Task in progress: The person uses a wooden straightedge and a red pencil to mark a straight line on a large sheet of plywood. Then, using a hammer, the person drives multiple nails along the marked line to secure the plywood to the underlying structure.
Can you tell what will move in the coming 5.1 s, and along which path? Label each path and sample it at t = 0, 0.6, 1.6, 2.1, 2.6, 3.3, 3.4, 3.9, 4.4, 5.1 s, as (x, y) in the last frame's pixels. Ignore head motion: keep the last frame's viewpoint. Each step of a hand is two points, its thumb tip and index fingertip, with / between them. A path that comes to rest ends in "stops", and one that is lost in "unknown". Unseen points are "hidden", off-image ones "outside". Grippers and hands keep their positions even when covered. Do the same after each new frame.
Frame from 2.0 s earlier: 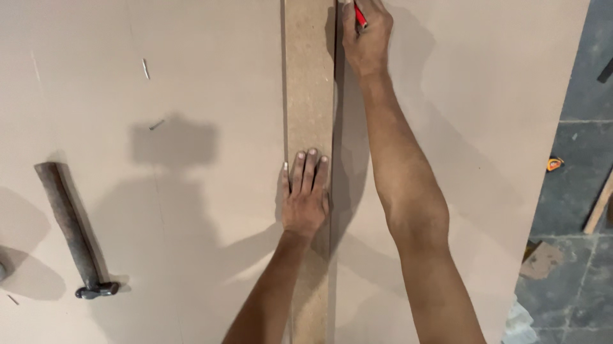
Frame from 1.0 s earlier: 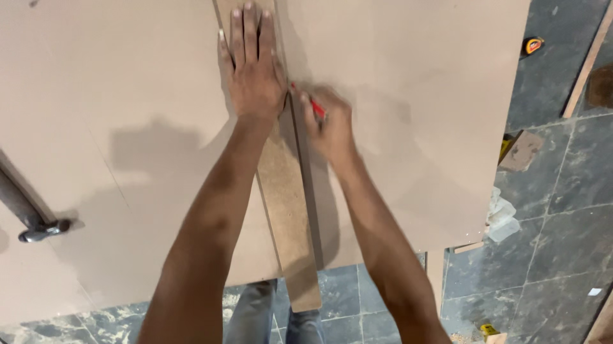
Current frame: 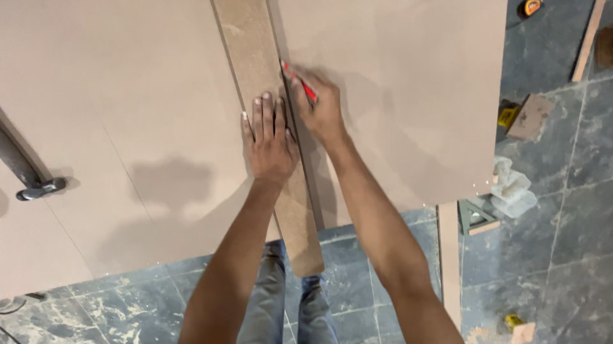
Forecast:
long wooden straightedge: (261, 86) (261, 86) (261, 86) (261, 86) (279, 92) (361, 72) (375, 71) (405, 93) (404, 97) (407, 140)
red pencil: (302, 84) (320, 193) outside (338, 224) (327, 244) (405, 240) (410, 235) (424, 224) (426, 213) (436, 207)
left hand: (287, 130)/(277, 98) (282, 107)/(276, 74) (280, 116)/(274, 83) (296, 105)/(288, 71) (297, 141)/(285, 110) (362, 168)/(355, 148) (371, 164)/(361, 142) (381, 177)/(377, 152) (384, 178)/(377, 151) (390, 177)/(379, 149)
right hand: (299, 80)/(290, 65) (316, 186)/(309, 171) outside (331, 215)/(332, 223) (316, 241)/(321, 239) (390, 239)/(394, 236) (391, 236)/(395, 231) (404, 224)/(411, 209) (407, 216)/(410, 203) (415, 212)/(419, 199)

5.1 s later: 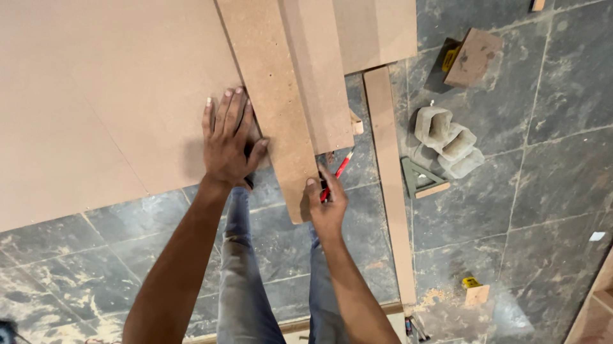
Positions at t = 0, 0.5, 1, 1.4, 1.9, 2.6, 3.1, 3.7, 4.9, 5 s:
long wooden straightedge: (271, 86) (270, 88) (270, 88) (273, 87) (275, 85) outside (266, 4) (272, 66) stops
red pencil: (337, 175) (336, 168) (336, 166) (336, 166) (335, 165) (336, 166) (339, 168) (368, 130) (338, 179) (345, 179)
left hand: (268, 138)/(249, 103) (271, 140)/(250, 105) (271, 140)/(248, 105) (271, 141)/(250, 104) (271, 136)/(251, 98) outside outside (289, 58)/(276, 16) (287, 63)/(282, 27) (286, 65)/(282, 28)
right hand: (310, 181)/(319, 165) (311, 176)/(319, 158) (310, 176)/(319, 159) (310, 176)/(320, 157) (313, 175)/(321, 156) (315, 173)/(322, 154) (315, 173)/(325, 155) (369, 130)/(369, 106) (332, 177)/(326, 162) (338, 176)/(333, 162)

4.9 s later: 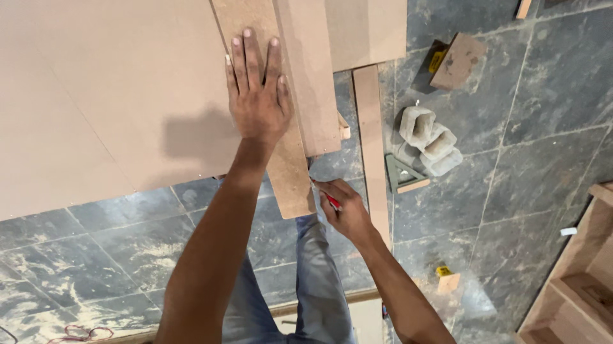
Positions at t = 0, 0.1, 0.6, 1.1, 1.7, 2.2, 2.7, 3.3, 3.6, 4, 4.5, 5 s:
red pencil: (327, 195) (334, 196) (310, 86) (333, 210) (317, 75) (330, 142) (325, 36) (345, 186) (334, 126) (329, 32) outside outside
left hand: (278, 76)/(274, 39) (277, 78)/(274, 41) (279, 79)/(275, 41) (283, 84)/(279, 49) (288, 93)/(281, 56) (298, 115)/(290, 82) (297, 112)/(291, 76) (297, 103)/(290, 68) (295, 89)/(288, 50) outside outside outside
right hand: (321, 192)/(315, 178) (326, 191)/(323, 178) (301, 77)/(294, 60) (330, 210)/(325, 195) (303, 66)/(295, 54) (318, 131)/(312, 120) (310, 31)/(301, 19) (336, 183)/(333, 173) (323, 125)/(319, 111) (319, 25)/(310, 18) outside outside

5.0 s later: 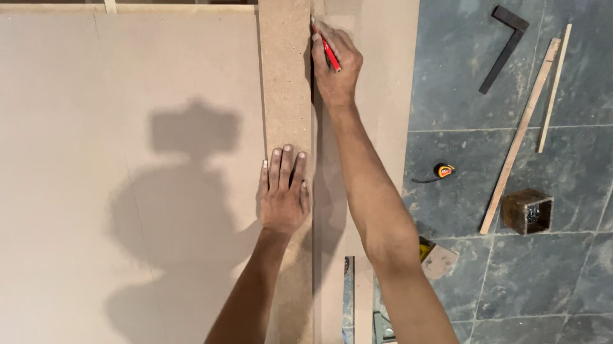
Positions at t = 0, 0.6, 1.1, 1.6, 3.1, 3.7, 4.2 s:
red pencil: (328, 49) (328, 52) (334, 232) outside outside outside outside
right hand: (317, 36)/(318, 20) (318, 38)/(316, 22) (326, 223)/(322, 209) outside outside outside outside

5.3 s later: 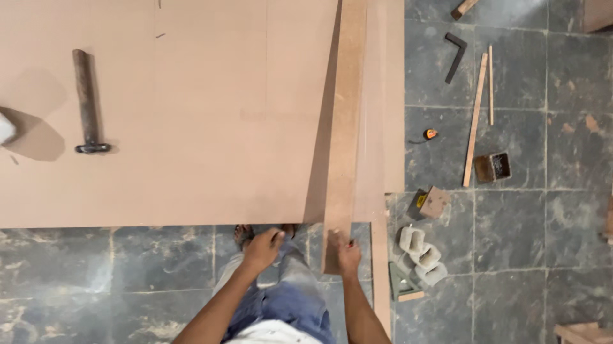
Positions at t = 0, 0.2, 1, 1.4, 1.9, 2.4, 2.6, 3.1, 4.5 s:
long wooden straightedge: (346, 115) (355, 123) (235, 158) (110, 201) (93, 228) (153, 260) (162, 245) stops
red pencil: (351, 244) (362, 242) (340, 285) (278, 271) hidden hidden hidden hidden (266, 183)
left hand: (282, 234)/(280, 235) (297, 224)/(294, 227) (265, 213)/(271, 215) (191, 228)/(196, 225) (158, 242)/(164, 242) (182, 294)/(188, 293) (164, 320)/(171, 319) (191, 304)/(194, 309) (222, 207)/(216, 214)
right hand: (335, 232)/(346, 238) (350, 227)/(355, 244) (330, 277)/(337, 278) (272, 267)/(288, 267) (179, 238)/(205, 233) (244, 238)/(262, 233) (287, 241)/(300, 251) (302, 299)/(301, 288) (271, 187)/(274, 189)

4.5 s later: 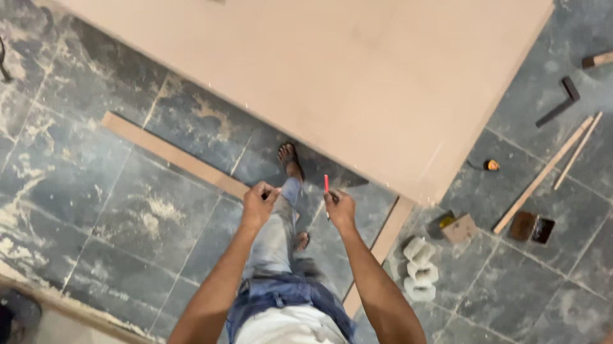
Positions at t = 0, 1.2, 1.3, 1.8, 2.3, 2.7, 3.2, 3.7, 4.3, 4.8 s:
red pencil: (327, 190) (279, 83) (279, 83) (279, 83) (279, 83) (279, 83) (279, 83) (279, 83) (279, 83) (274, 21)
left hand: (279, 189)/(272, 192) (274, 100)/(262, 82) (275, 100)/(263, 84) (281, 98)/(268, 83) (235, 161)/(231, 169) (211, 175)/(208, 179) (194, 124)/(190, 132) outside outside outside
right hand: (327, 192)/(328, 195) (303, 88)/(315, 60) (300, 93)/(316, 55) (306, 94)/(313, 56) (308, 229)/(329, 234) (289, 296)/(291, 299) (462, 107)/(445, 127) (280, 11)/outside (294, 1)/outside (293, 20)/(292, 15)

